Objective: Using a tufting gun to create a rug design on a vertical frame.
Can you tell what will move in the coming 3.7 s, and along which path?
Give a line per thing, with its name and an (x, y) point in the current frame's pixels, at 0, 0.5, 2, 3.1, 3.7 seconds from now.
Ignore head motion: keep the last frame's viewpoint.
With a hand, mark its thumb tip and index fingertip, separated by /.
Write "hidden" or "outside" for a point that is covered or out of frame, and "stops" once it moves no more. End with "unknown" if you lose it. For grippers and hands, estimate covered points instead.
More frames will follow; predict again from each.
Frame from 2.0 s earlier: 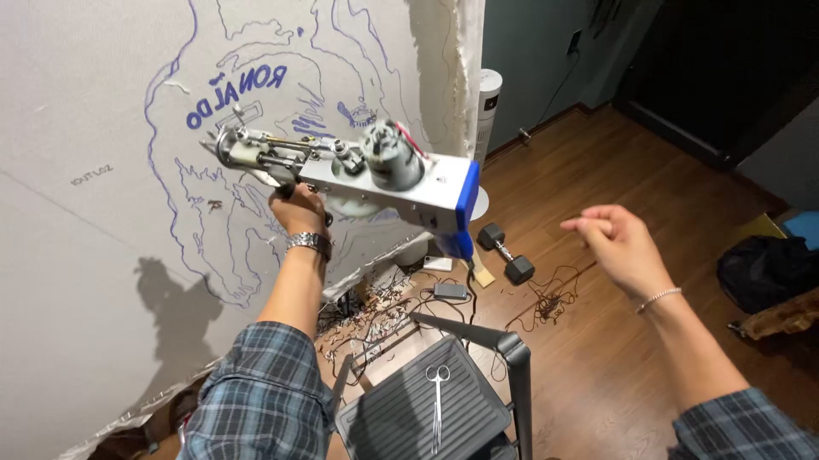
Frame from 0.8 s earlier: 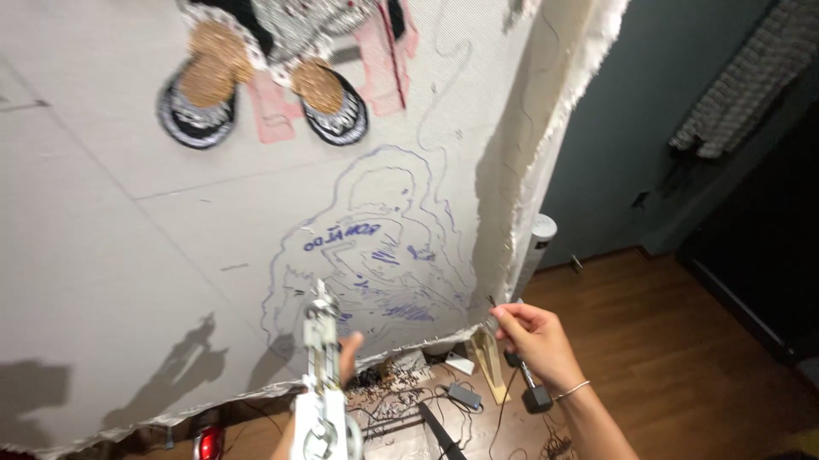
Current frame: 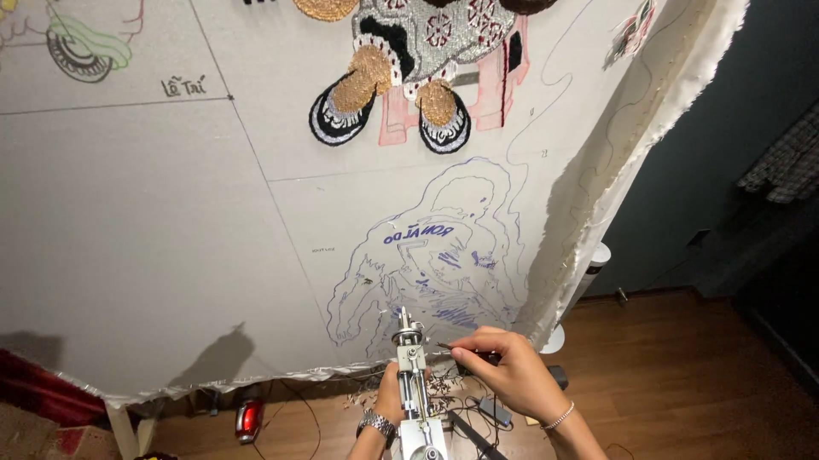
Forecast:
silver and blue tufting gun: (416, 406) (426, 421) (470, 437) (463, 280) (450, 246)
dark brown yarn strand: (450, 348) (437, 348) (505, 372) (536, 254) (513, 222)
left hand: (429, 372)/(425, 380) (433, 376)/(431, 374) (479, 406)/(488, 420) (524, 267)/(533, 255) (509, 244)/(519, 245)
right hand: (458, 354)/(453, 351) (446, 354)/(446, 352) (524, 339)/(516, 348) (559, 265)/(550, 271) (534, 236)/(529, 248)

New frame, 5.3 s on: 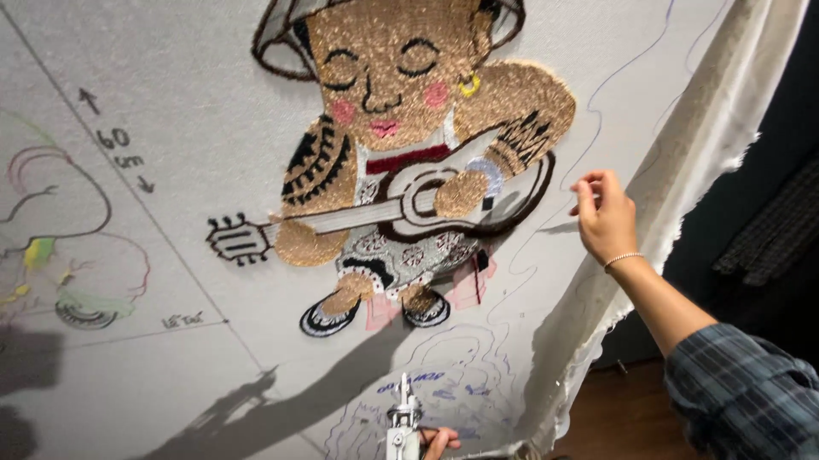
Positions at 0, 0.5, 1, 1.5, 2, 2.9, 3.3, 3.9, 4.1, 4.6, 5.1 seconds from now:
dark brown yarn strand: hidden outside outside outside outside outside outside outside outside outside (396, 436)
wire yarn threader with tassel: hidden (438, 397) (442, 417) (439, 422) hidden hidden hidden hidden hidden hidden hidden
right hand: (579, 185)/(582, 184) (426, 384)/(415, 380) (420, 399)/(410, 393) (419, 406)/(406, 404) (416, 424)/(398, 402) (394, 438)/(389, 422) outside outside outside (336, 455)/(339, 439) (354, 414)/(345, 405)

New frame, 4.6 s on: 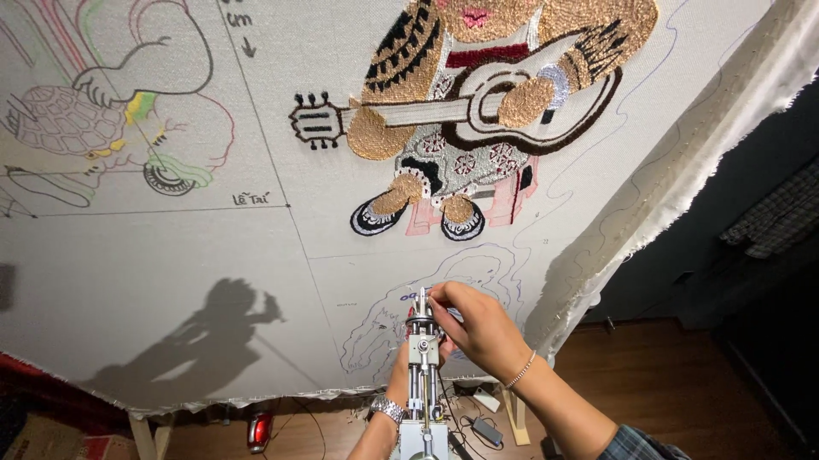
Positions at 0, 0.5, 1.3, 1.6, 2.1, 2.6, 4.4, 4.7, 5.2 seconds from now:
silver and blue tufting gun: (424, 399) (438, 391) (435, 388) (440, 391) (438, 392) (457, 392) (378, 368) (440, 346) (518, 358)
dark brown yarn strand: (442, 377) (459, 324) (479, 300) (483, 311) (504, 323) (492, 351) hidden (439, 282) (490, 253)
wire yarn threader with tassel: hidden hidden (549, 329) (536, 336) (618, 391) (511, 389) (595, 212) stops
left hand: (449, 342)/(450, 342) (456, 342)/(465, 344) (467, 335)/(465, 318) (472, 336)/(472, 324) (471, 339)/(472, 331) (491, 342)/(491, 332) (410, 354)/(402, 373) (449, 294)/(444, 298) (473, 306)/(468, 295)
right hand: (433, 308)/(434, 298) (437, 291)/(426, 286) (529, 316)/(532, 320) (521, 324)/(518, 327) (573, 353)/(583, 355) (504, 355)/(510, 374) (604, 173)/(626, 162) (512, 250)/(505, 237) (506, 273)/(500, 275)

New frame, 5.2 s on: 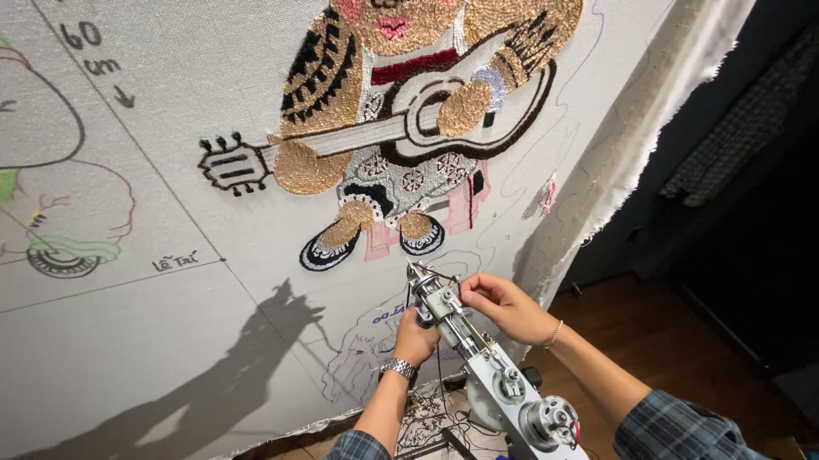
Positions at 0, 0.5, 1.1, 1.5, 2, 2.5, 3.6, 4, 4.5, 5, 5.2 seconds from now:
silver and blue tufting gun: (493, 371) (499, 371) (474, 304) (462, 282) (488, 253) (554, 196) (679, 42) (725, 23) (755, 12) (777, 10) (791, 5)
dark brown yarn strand: (445, 277) (463, 276) (584, 326) (596, 332) (463, 294) (507, 238) (532, 140) (551, 128) (529, 157) (532, 152) (545, 158)
left hand: (440, 323)/(433, 312) (440, 317)/(438, 315) (398, 294)/(396, 296) (391, 286)/(390, 285) (423, 263)/(422, 265) (464, 210)/(459, 206) (517, 56)/(516, 80) (537, 42)/(523, 50) (538, 52)/(533, 75) (544, 60)/(537, 82) (555, 53)/(543, 79)
right hand: (465, 298)/(460, 299) (497, 291)/(492, 300) (605, 337)/(599, 345) (622, 346)/(619, 355) (587, 297)/(573, 286) (591, 228)/(592, 223) (734, 111)/(724, 113) (780, 109)/(763, 115) (815, 104)/(797, 107) outside/(817, 106) outside

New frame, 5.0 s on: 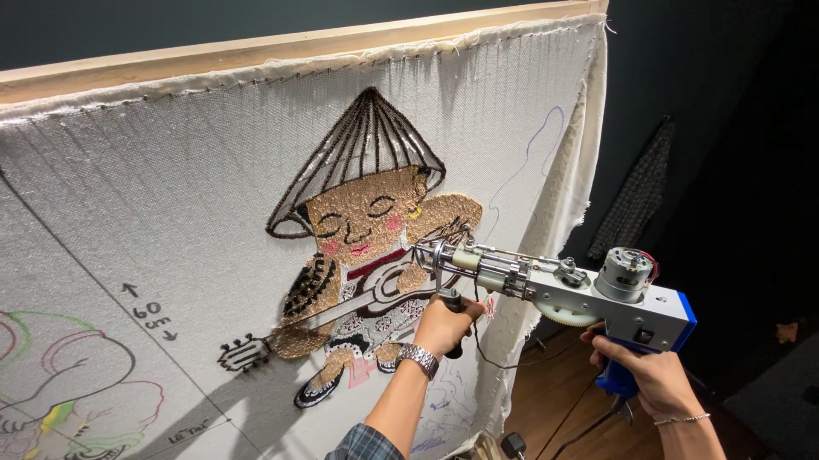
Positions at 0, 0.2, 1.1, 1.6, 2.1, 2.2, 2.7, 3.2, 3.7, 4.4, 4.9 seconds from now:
silver and blue tufting gun: (572, 293) (576, 291) (571, 277) (581, 244) (584, 239) (583, 230) (593, 178) (585, 166) (580, 159) (522, 176) (509, 182)
dark brown yarn strand: (486, 358) (493, 362) (509, 349) (479, 319) (479, 323) (476, 325) (477, 295) (469, 286) (466, 283) (436, 277) (437, 276)
left hand: (482, 309)/(481, 313) (487, 308)/(484, 313) (486, 280)/(492, 288) (489, 251)/(494, 260) (492, 252)/(494, 259) (495, 244)/(495, 250) (505, 191)/(496, 207) (503, 179)/(490, 200) (501, 175)/(494, 182) (458, 167)/(455, 175) (451, 170)/(445, 185)
right hand: (599, 341)/(597, 331) (602, 339)/(600, 331) (601, 322)/(596, 322) (621, 297)/(598, 305) (625, 293)/(603, 303) (627, 286)/(606, 297) (629, 239)/(616, 252) (624, 229)/(612, 240) (615, 221)/(606, 233) (531, 235)/(549, 198) (519, 242)/(533, 227)

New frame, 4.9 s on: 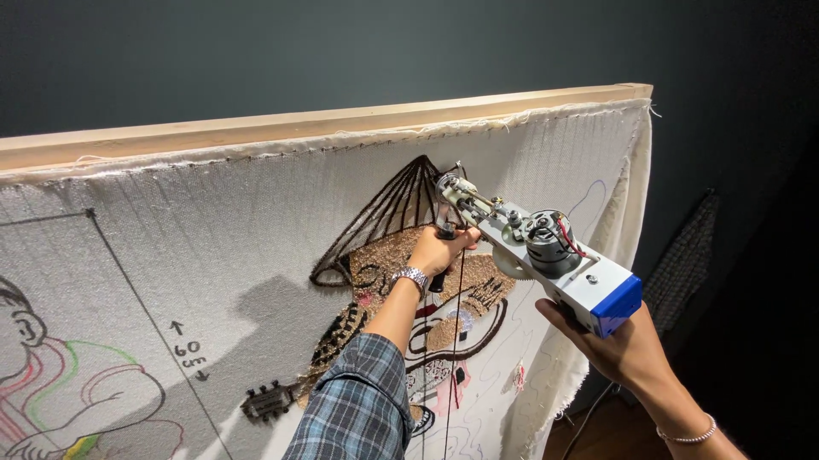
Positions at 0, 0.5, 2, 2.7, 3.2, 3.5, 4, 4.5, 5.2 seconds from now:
dark brown yarn strand: (457, 332) (456, 330) (458, 326) (450, 325) (445, 318) (495, 311) (497, 311) (479, 312) (464, 311)
left hand: (477, 233)/(470, 245) (475, 233)/(470, 244) (475, 234)/(470, 244) (474, 230)/(468, 240) (473, 229)/(466, 239) (472, 228)/(468, 235) (471, 223)/(468, 232) stops

